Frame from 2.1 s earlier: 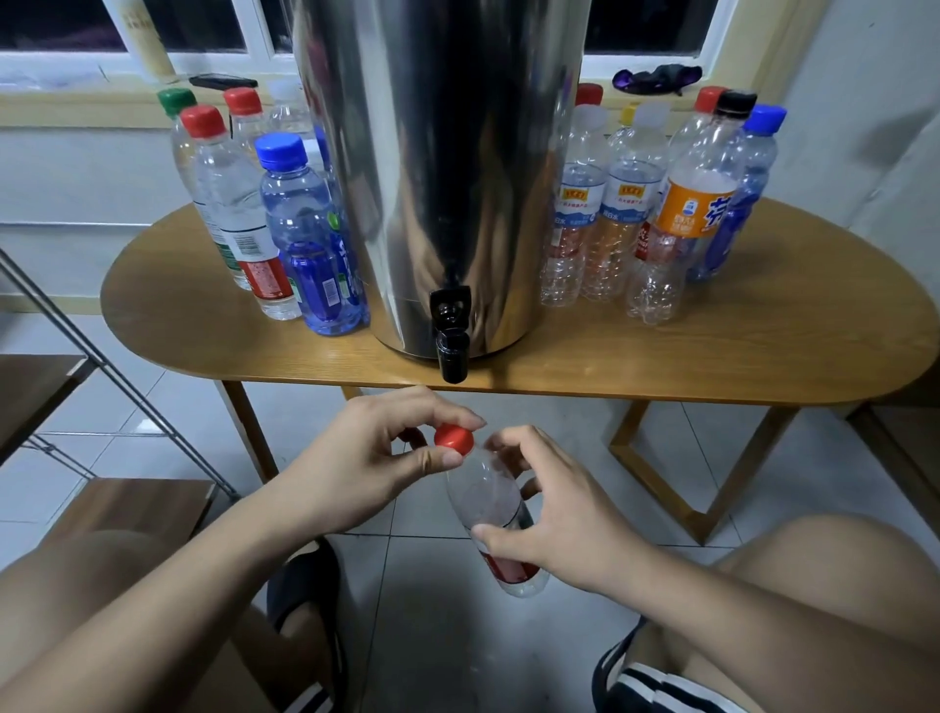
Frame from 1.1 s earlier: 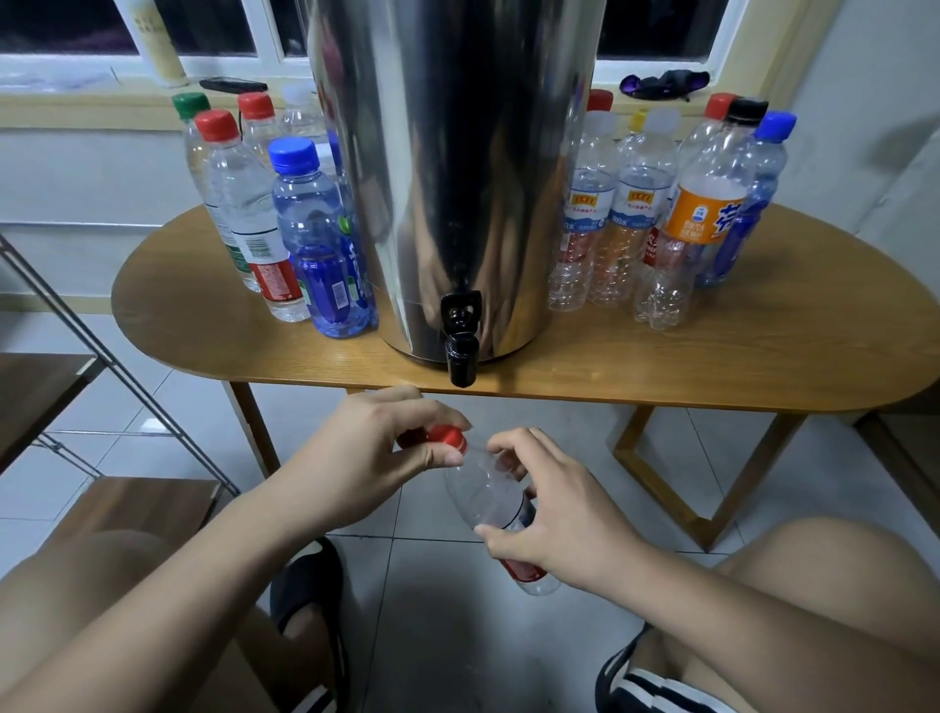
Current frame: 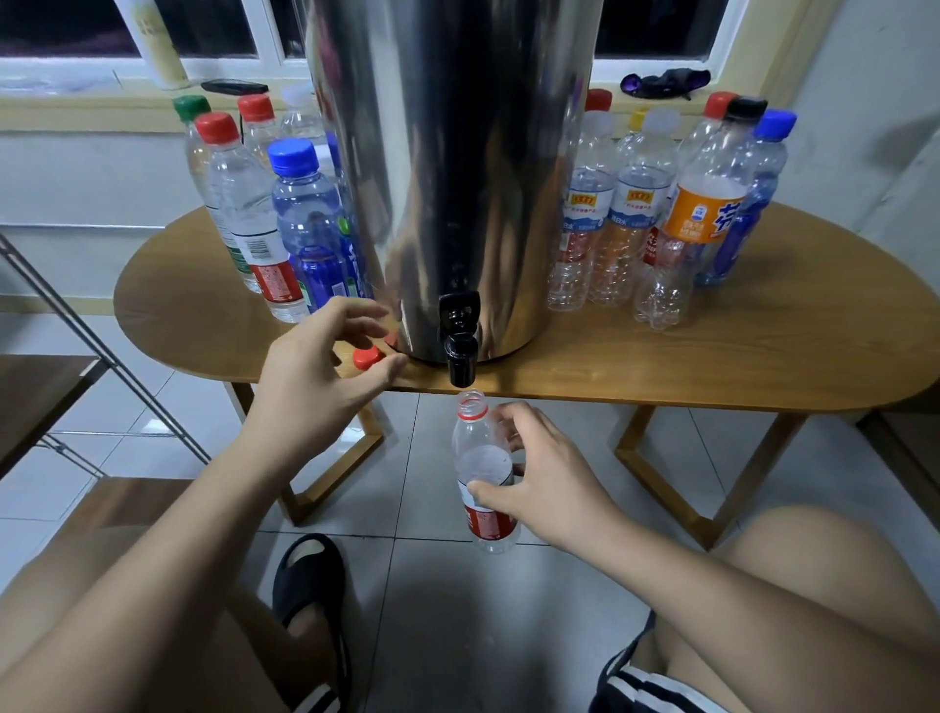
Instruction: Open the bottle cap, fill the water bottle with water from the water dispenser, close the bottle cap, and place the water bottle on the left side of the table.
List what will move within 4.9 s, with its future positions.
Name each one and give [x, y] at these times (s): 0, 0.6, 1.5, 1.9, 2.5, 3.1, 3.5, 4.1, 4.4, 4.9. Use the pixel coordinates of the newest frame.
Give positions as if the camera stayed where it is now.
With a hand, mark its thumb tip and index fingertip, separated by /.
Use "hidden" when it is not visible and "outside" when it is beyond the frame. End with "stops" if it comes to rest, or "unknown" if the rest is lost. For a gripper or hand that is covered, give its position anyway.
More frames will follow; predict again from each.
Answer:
left hand: [402, 361]/[385, 319] [464, 368]/[446, 311] [459, 359]/[451, 325] [452, 367]/[449, 330] stops

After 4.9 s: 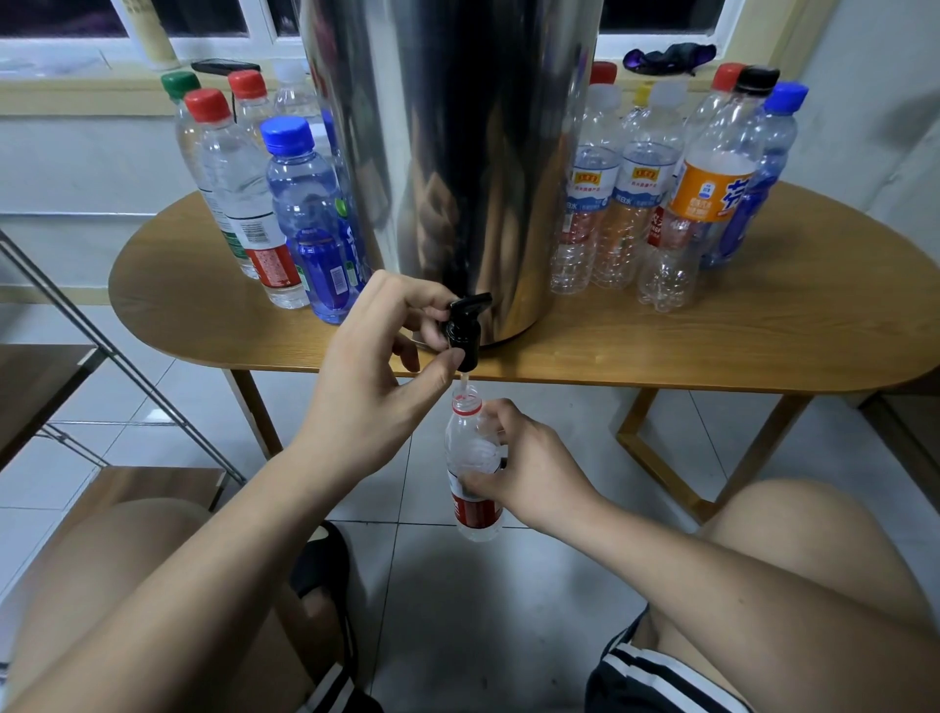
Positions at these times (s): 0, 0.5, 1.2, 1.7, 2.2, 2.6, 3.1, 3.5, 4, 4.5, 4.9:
clear bottle with red label: [473, 463] [474, 461] [471, 454] [469, 447] stops

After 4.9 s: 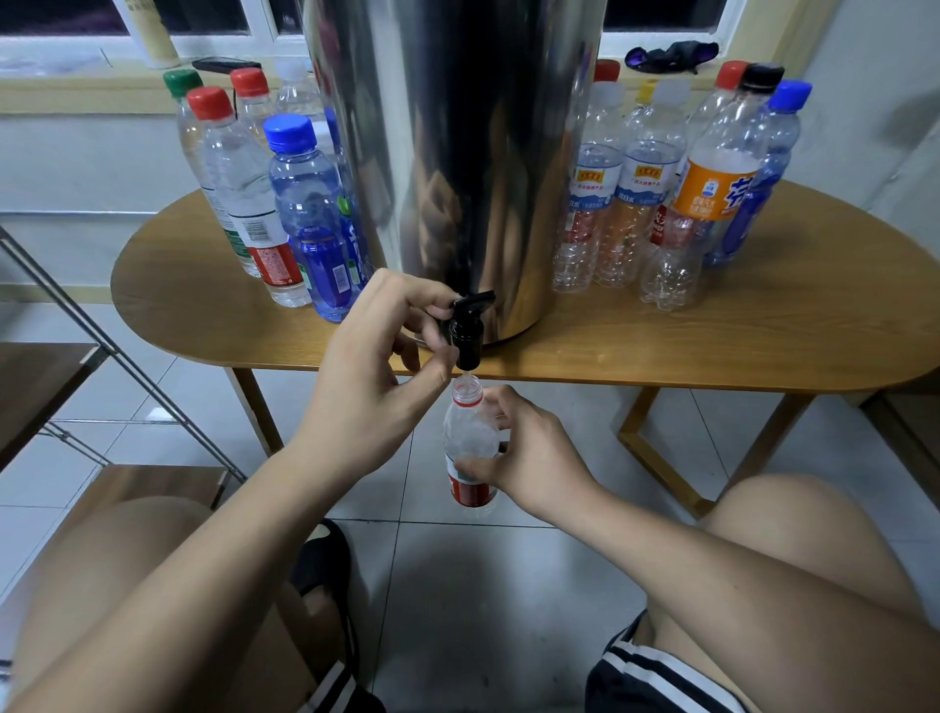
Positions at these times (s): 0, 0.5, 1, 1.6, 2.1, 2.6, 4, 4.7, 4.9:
left hand: [446, 351]/[452, 312] [446, 351]/[452, 312] [445, 351]/[451, 310] [446, 350]/[452, 311] [445, 351]/[453, 312] [445, 351]/[454, 312] [442, 352]/[450, 310] [466, 325]/[458, 291] [461, 329]/[455, 310]

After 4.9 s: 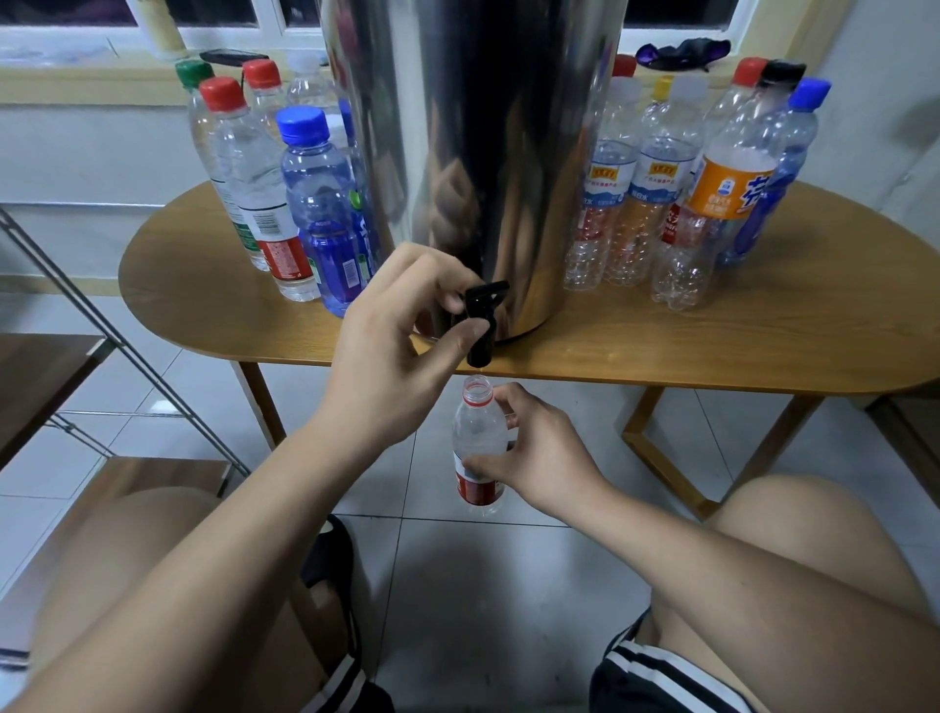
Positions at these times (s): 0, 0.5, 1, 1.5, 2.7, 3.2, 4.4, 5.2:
clear bottle with red label: [479, 444] [480, 443] [480, 443] [480, 445] [480, 478] [480, 485] [490, 480] [494, 462]
red bottle cap: hidden hidden hidden hidden [470, 411] [463, 430] [476, 431] [508, 403]
left hand: [474, 325]/[469, 306] [471, 325]/[466, 308] [470, 324]/[462, 294] [464, 323]/[461, 283] [479, 426]/[474, 402] [476, 455]/[492, 422] [478, 451]/[490, 413] [500, 507]/[478, 436]
right hand: [467, 457]/[482, 406] [466, 457]/[481, 401] [465, 454]/[482, 401] [465, 458]/[483, 406] [465, 489]/[475, 426] [461, 499]/[470, 436] [471, 495]/[476, 431] [481, 488]/[495, 413]

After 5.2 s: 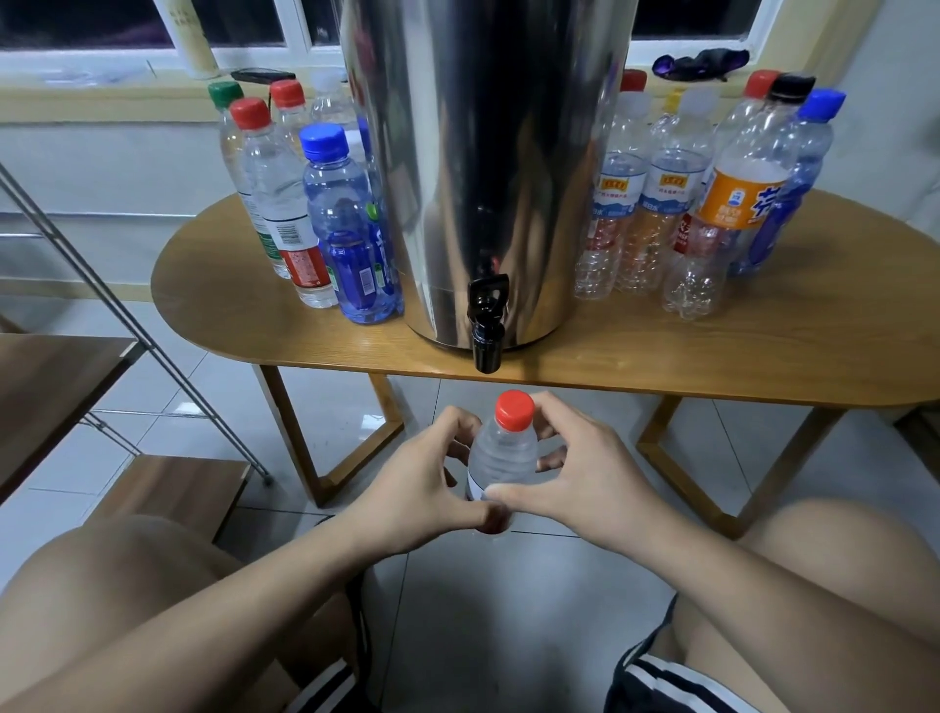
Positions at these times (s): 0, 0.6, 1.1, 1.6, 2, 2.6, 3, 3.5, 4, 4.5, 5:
clear bottle with red label: [501, 466] [443, 435] [274, 265] [282, 224] [290, 212] stops
red bottle cap: [514, 409] [453, 336] [223, 147] [239, 119] [255, 111] stops
blue bottle with blue label: [786, 191] [786, 191] [786, 191] [786, 191] [786, 191] [786, 191] [786, 191] [785, 189] [800, 206] [800, 269] [550, 424]
blue bottle cap: [822, 104] [822, 104] [822, 104] [822, 104] [822, 104] [822, 104] [822, 104] [824, 102] [856, 108] [893, 137] [540, 328]
left hand: [507, 511]/[487, 441] [438, 467]/[427, 390] [292, 300]/[237, 244] [301, 242]/[250, 203] [311, 256]/[260, 205] [411, 386]/[401, 365] [468, 406]/[460, 391] [467, 406]/[462, 389] [465, 408]/[462, 386] [465, 405]/[458, 383] [473, 415]/[462, 384]
right hand: [488, 491]/[503, 418] [479, 471]/[499, 387] [487, 477]/[490, 432] [490, 478]/[489, 438] [494, 473]/[493, 434] [535, 414]/[544, 384] [683, 301]/[698, 290] [723, 230]/[791, 207] [741, 248]/[798, 226] [739, 338]/[793, 283] [546, 493]/[561, 426]

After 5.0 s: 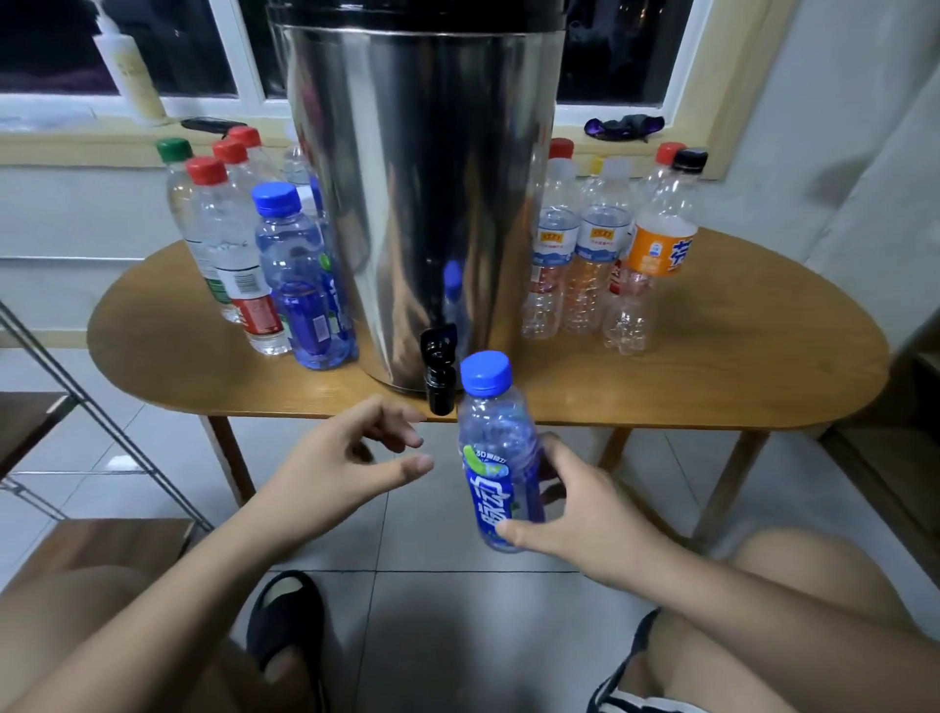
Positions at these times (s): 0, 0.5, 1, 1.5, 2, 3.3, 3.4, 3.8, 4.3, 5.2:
blue bottle with blue label: [501, 463] [460, 509] [470, 526] [479, 554] [480, 546] [468, 500] [466, 496] [464, 493] stops
blue bottle cap: [486, 372] [447, 425] [460, 453] [441, 488] [432, 475] [344, 389] [347, 392] [342, 395] hidden hidden
left hand: [426, 458]/[415, 428] [438, 513]/[443, 457] [451, 524]/[450, 459] [437, 509]/[458, 467] [458, 493]/[426, 475] [358, 399]/[348, 370] [360, 398]/[348, 365] [384, 388]/[371, 345] [430, 389]/[424, 334] [431, 386]/[428, 358]
right hand: [501, 531]/[513, 463] [463, 560]/[476, 475] [466, 533]/[478, 462] [459, 562]/[465, 486] [455, 561]/[465, 486] [447, 512]/[473, 449] [447, 507]/[472, 447] [443, 500]/[470, 444] stops

